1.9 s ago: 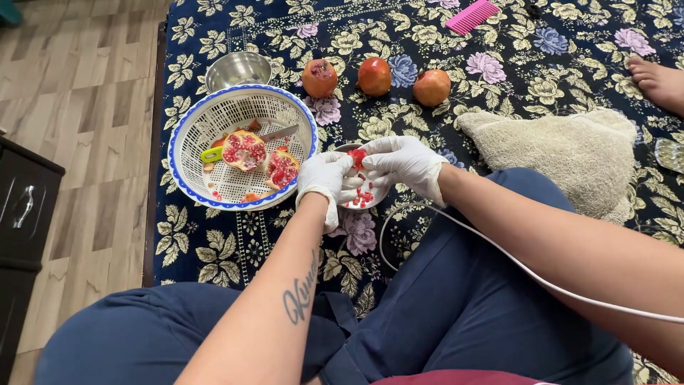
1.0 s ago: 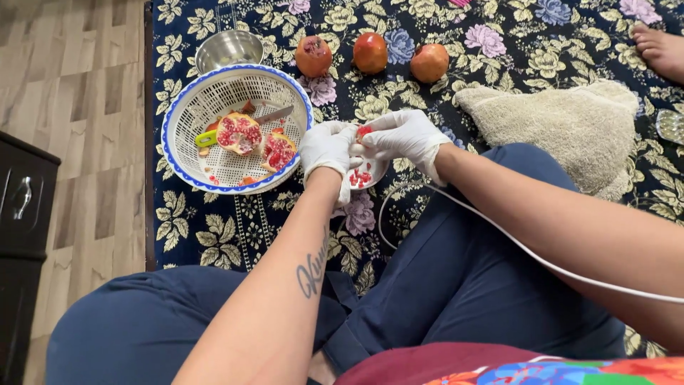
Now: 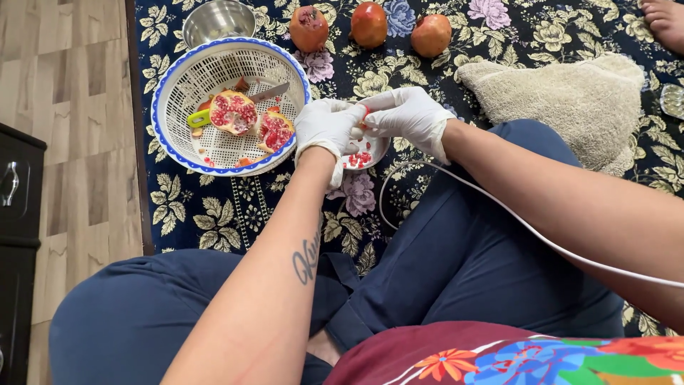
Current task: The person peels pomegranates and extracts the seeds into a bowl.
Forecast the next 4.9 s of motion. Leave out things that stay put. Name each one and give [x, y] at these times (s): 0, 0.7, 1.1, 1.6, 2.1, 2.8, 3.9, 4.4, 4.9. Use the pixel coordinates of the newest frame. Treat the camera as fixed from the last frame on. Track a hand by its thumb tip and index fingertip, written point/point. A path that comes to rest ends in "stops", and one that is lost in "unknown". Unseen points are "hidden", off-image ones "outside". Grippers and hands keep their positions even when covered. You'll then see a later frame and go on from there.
left hand: [361, 108]/[359, 113] [351, 108]/[355, 115] [351, 121]/[359, 116] [360, 113]/[357, 116] [344, 103]/[352, 102] [353, 105]/[355, 110] [361, 110]/[366, 110] [347, 100]/[348, 104] [350, 104]/[354, 109]
right hand: [368, 120]/[357, 110] [365, 130]/[357, 113] [365, 131]/[355, 114] [361, 130]/[351, 110] [371, 105]/[360, 100] stops

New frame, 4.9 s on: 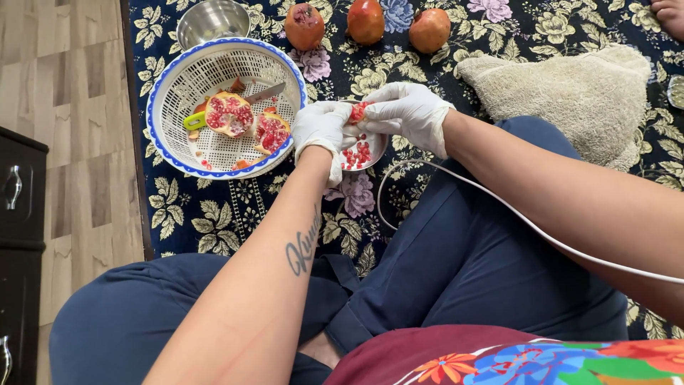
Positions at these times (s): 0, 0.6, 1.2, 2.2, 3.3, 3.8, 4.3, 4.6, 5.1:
small pomegranate piece: [358, 112] [356, 111] [360, 111] [361, 107] [357, 109] [362, 106] [362, 103] [356, 95] [368, 103]
left hand: [348, 104]/[353, 109] [346, 103]/[351, 106] [352, 100]/[353, 103] [355, 103]/[357, 99] [350, 111]/[355, 99] [360, 105]/[359, 107] [357, 106]/[357, 100] [350, 106]/[348, 87] [366, 106]/[359, 101]
right hand: [369, 110]/[367, 107] [368, 109]/[363, 107] [368, 109]/[361, 109] [368, 108]/[361, 109] [367, 107]/[363, 103] [371, 106]/[367, 98] [374, 107]/[366, 92] [372, 94]/[362, 85] [368, 107]/[366, 99]

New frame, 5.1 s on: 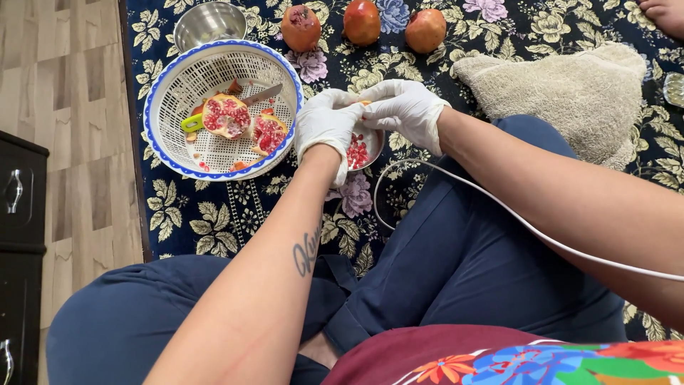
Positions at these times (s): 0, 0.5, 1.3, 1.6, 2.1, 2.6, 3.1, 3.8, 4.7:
small pomegranate piece: [364, 104] [364, 109] [357, 109] [356, 109] [361, 118] [360, 105] stops
left hand: [363, 107]/[356, 103] [363, 112]/[356, 103] [344, 101]/[348, 106] [345, 98]/[347, 104] [351, 105]/[354, 109] [363, 106]/[359, 117] [355, 112]/[358, 112] [359, 105]/[357, 111] [355, 99]/[352, 106]
right hand: [365, 108]/[363, 100] [369, 107]/[368, 99] [372, 99]/[363, 99] [369, 103]/[362, 109] [362, 94]/[358, 100] [364, 103]/[360, 107] stops

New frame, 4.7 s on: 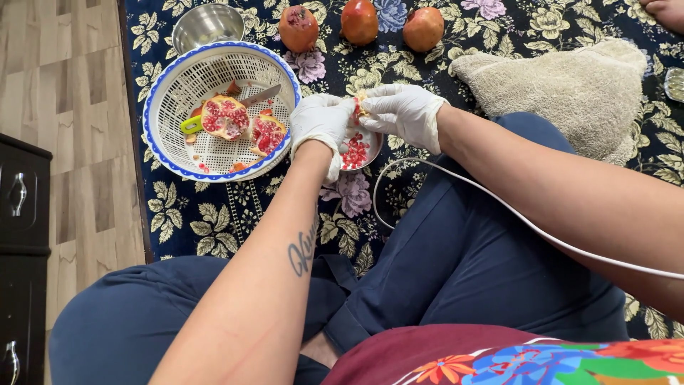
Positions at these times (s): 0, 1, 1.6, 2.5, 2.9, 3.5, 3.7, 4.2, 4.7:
small pomegranate piece: [359, 106] [357, 106] [362, 108] [349, 122] [353, 120] [347, 122] [345, 121] [348, 116] [352, 116]
left hand: [354, 100]/[351, 107] [348, 109]/[352, 109] [357, 110]/[358, 98] [341, 114]/[341, 115] [344, 116]/[346, 116] [334, 116]/[341, 120] [341, 116]/[347, 120] [333, 119]/[342, 121] [352, 115]/[350, 110]
right hand: [367, 106]/[361, 102] [365, 106]/[359, 101] [363, 103]/[348, 104] [359, 112]/[354, 116] [361, 112]/[358, 117] [362, 105]/[352, 106] [351, 122]/[348, 124] [357, 109]/[353, 116] [360, 107]/[359, 117]

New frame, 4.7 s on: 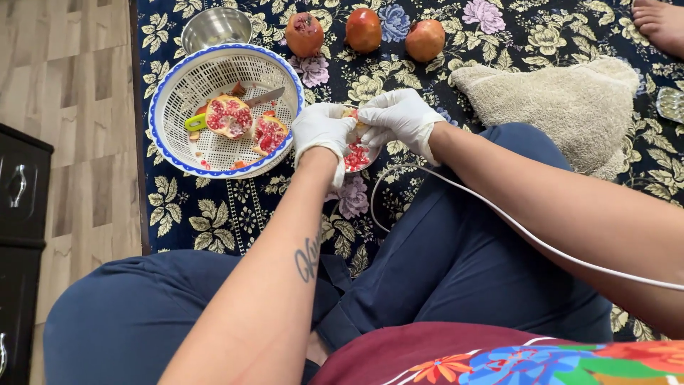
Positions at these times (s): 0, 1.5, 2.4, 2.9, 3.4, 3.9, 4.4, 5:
small pomegranate piece: [354, 119] [347, 118] [353, 118] [340, 106] [237, 162] stops
large pomegranate wedge: [270, 134] [270, 134] [270, 134] [270, 134] [270, 134] [270, 104] [355, 104] [351, 106]
left hand: [354, 118]/[352, 114] [343, 119]/[345, 115] [345, 118]/[353, 113] [331, 106]/[349, 108] [262, 117]/[278, 92] [277, 97]/[278, 95] [328, 94]/[337, 101] [337, 108]/[336, 93]
right hand: [362, 111]/[361, 120] [361, 115]/[358, 113] [363, 107]/[365, 112] [362, 119]/[356, 121] [359, 121]/[355, 124] [361, 102]/[358, 113] [366, 95]/[351, 105] [363, 100]/[351, 99]

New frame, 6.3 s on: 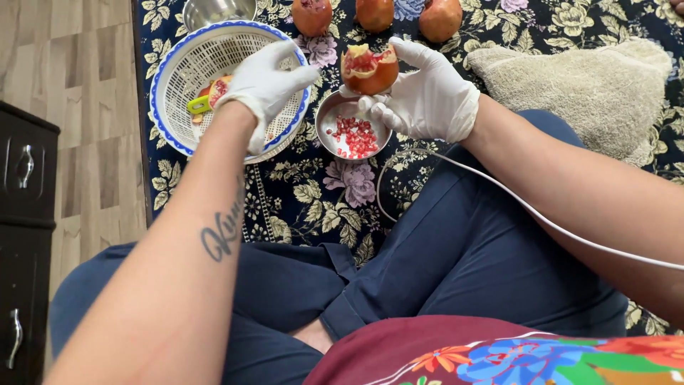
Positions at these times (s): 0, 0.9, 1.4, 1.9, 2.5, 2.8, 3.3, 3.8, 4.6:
large pomegranate wedge: [370, 68] [355, 105] [353, 90] [342, 87] [345, 85] [356, 94] [358, 95] [354, 88] [361, 79]
left hand: [315, 76]/[292, 42] [368, 120]/[362, 103] [362, 107]/[340, 87] [356, 101]/[333, 70] [356, 97]/[339, 78] [348, 96]/[344, 92] [345, 89]/[348, 92] [337, 64]/[351, 75] [345, 71]/[350, 73]
right hand: [396, 35]/[349, 83] [365, 122]/[358, 104] [363, 102]/[368, 80] [364, 82]/[361, 73] [372, 77]/[358, 61] [375, 77]/[359, 88] [366, 94]/[363, 94] [370, 82]/[363, 80] [369, 76]/[351, 80]

